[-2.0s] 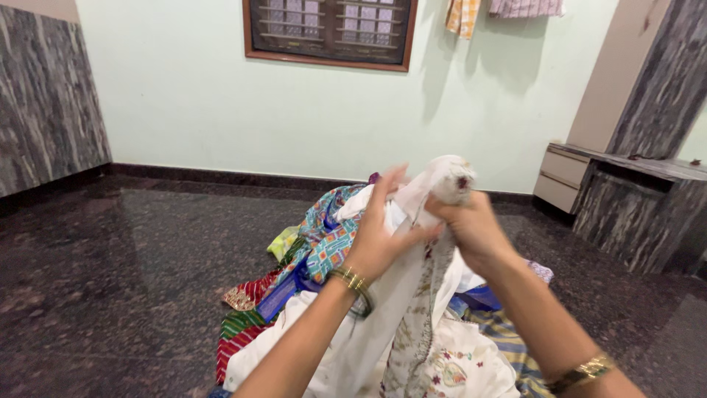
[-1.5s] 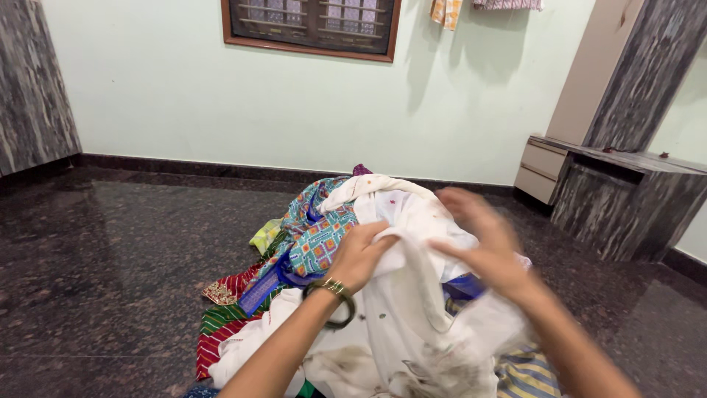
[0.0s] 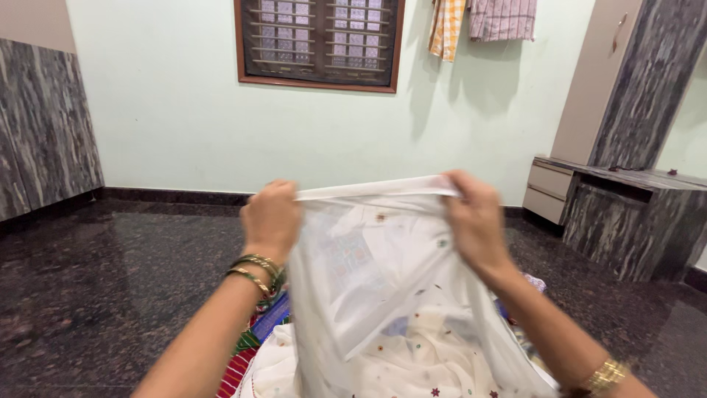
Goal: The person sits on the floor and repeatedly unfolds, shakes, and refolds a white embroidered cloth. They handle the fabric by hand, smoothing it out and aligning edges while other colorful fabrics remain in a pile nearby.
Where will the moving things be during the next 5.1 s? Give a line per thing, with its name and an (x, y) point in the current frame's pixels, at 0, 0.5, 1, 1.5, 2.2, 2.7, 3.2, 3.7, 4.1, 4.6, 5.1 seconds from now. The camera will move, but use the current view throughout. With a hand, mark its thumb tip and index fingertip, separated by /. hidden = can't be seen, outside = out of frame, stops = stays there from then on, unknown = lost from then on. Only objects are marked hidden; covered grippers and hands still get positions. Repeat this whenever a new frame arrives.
white embroidered cloth: (398, 298) (406, 325) (394, 301) (398, 294) (394, 317) (397, 320) (400, 308) (417, 310) (394, 327) (412, 312) (427, 300)
left hand: (287, 194)/(291, 201) (275, 202)/(277, 197) (320, 206)/(325, 197) (199, 219)/(205, 217) (253, 161)/(239, 173) (382, 218)/(378, 214) (283, 232)/(288, 237) (243, 181)/(250, 187) (397, 231)/(402, 240) (309, 241)/(316, 245) (210, 205)/(215, 198)
right hand: (446, 185)/(434, 195) (550, 201)/(556, 188) (447, 181)/(435, 182) (575, 167)/(565, 168) (543, 211)/(544, 205) (401, 219)/(393, 219) (478, 203)/(464, 199) (545, 207)/(540, 206) (389, 269)/(378, 257) (478, 222)/(463, 230) (555, 202)/(531, 210)

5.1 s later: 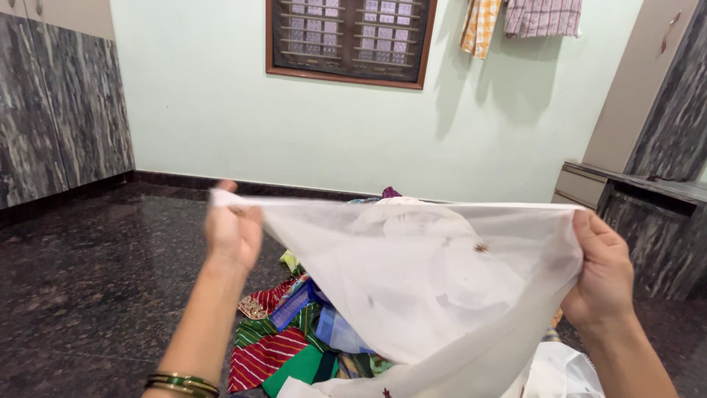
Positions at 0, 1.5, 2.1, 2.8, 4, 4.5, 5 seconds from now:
white embroidered cloth: (442, 298) (450, 313) (371, 281) (421, 325) (407, 342) (413, 338) (415, 337)
left hand: (230, 190)/(235, 184) (333, 247)/(335, 238) (55, 185)/(50, 174) (384, 329)/(380, 317) (279, 348)/(276, 323) (383, 385)/(383, 336) (383, 352)/(384, 349)
right hand: (584, 206)/(558, 212) (590, 221)/(568, 230) (444, 275)/(427, 271) (464, 364)/(469, 327) (506, 362)/(518, 345) (422, 365)/(415, 353) (453, 361)/(447, 355)

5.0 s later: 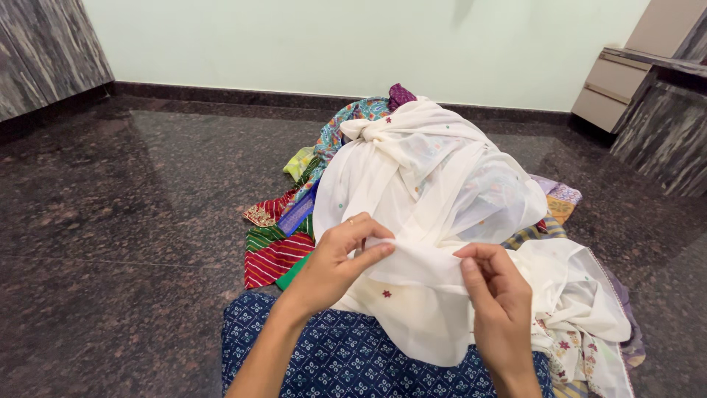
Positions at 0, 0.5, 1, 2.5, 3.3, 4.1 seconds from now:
white embroidered cloth: (425, 238) (436, 237) (432, 233) (435, 244) (433, 237) (450, 247)
left hand: (390, 253)/(392, 250) (415, 247)/(402, 228) (425, 273)/(435, 259) (257, 178)/(250, 175) (404, 222)/(404, 211) (358, 208)/(362, 195)
right hand: (466, 261)/(459, 255) (459, 263)/(457, 259) (451, 273)/(435, 265) (619, 241)/(608, 237) (440, 271)/(442, 248) (602, 215)/(597, 205)

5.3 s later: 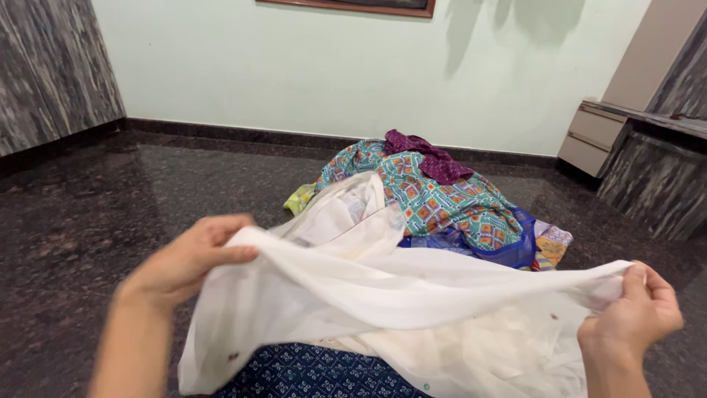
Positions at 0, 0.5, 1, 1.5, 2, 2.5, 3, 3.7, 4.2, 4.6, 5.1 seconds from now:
white embroidered cloth: (403, 304) (385, 332) (385, 324) (380, 323) (389, 286) (378, 311) (389, 296) (352, 318) (418, 265) (387, 254) (391, 247)
left hand: (264, 253)/(261, 249) (381, 261)/(370, 261) (342, 344)/(347, 332) (364, 283)/(367, 272) (201, 193)/(207, 174) (354, 211)/(372, 191) (292, 217)/(308, 203) (159, 210)/(157, 188) (281, 128)/(285, 115) (277, 110)/(277, 107) (348, 113)/(346, 116)
right hand: (638, 269)/(635, 268) (427, 316)/(430, 279) (353, 368)/(342, 359) (387, 271)/(385, 263) (596, 234)/(589, 234) (403, 274)/(406, 230) (470, 210)/(454, 212) (375, 322)/(380, 310) (531, 151)/(520, 134) (510, 172)/(509, 147) (417, 112)/(400, 121)

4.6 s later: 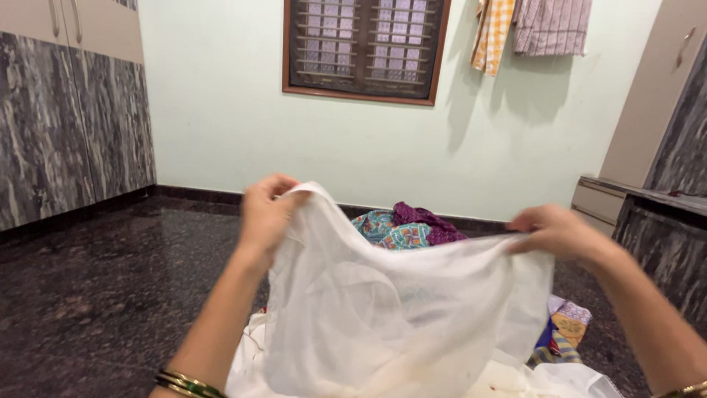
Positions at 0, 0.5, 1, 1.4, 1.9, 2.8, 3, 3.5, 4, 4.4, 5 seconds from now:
white embroidered cloth: (398, 321) (401, 314) (384, 305) (367, 310) (379, 316) (351, 288) (334, 282) (357, 320) (383, 316) (357, 301) (356, 309)
left hand: (306, 191)/(306, 189) (365, 198)/(363, 199) (323, 145)/(326, 154) (182, 159)/(186, 162) (308, 171)/(310, 163) (345, 124)/(345, 124) (244, 96)/(247, 101) (257, 144)/(265, 166) (393, 216)/(384, 233) (284, 130)/(275, 150) (210, 154)/(189, 164)
right hand: (508, 246)/(506, 223) (421, 199)/(407, 205) (435, 245)/(442, 245) (486, 256)/(478, 258) (408, 230)/(407, 244) (427, 285)/(430, 291) (458, 277)/(466, 286) (443, 219)/(445, 227) (407, 232)/(399, 218) (447, 269)/(448, 265) (481, 234)/(477, 242)

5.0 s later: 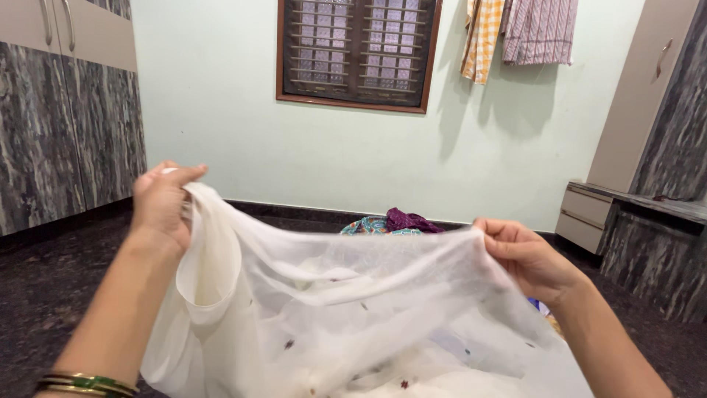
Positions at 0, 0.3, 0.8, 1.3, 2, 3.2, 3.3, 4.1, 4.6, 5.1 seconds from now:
white embroidered cloth: (348, 315) (376, 328) (369, 316) (311, 305) (368, 318) (331, 318) (349, 307) (378, 338) (314, 314) (315, 306)
left hand: (200, 161)/(179, 171) (365, 227)/(372, 215) (366, 189)/(357, 202) (189, 130)/(194, 144) (323, 218)/(317, 203) (139, 161)/(154, 171) (151, 162)/(165, 176) (395, 240)/(396, 258) (267, 148)/(277, 165) (225, 145)/(235, 161)
right hand: (470, 239)/(466, 246) (394, 230)/(396, 244) (396, 259)/(391, 248) (448, 280)/(451, 283) (406, 224)/(406, 238) (478, 295)/(475, 298) (466, 269)/(462, 274) (398, 229)/(390, 241) (421, 318)/(419, 320) (449, 293)/(451, 290)

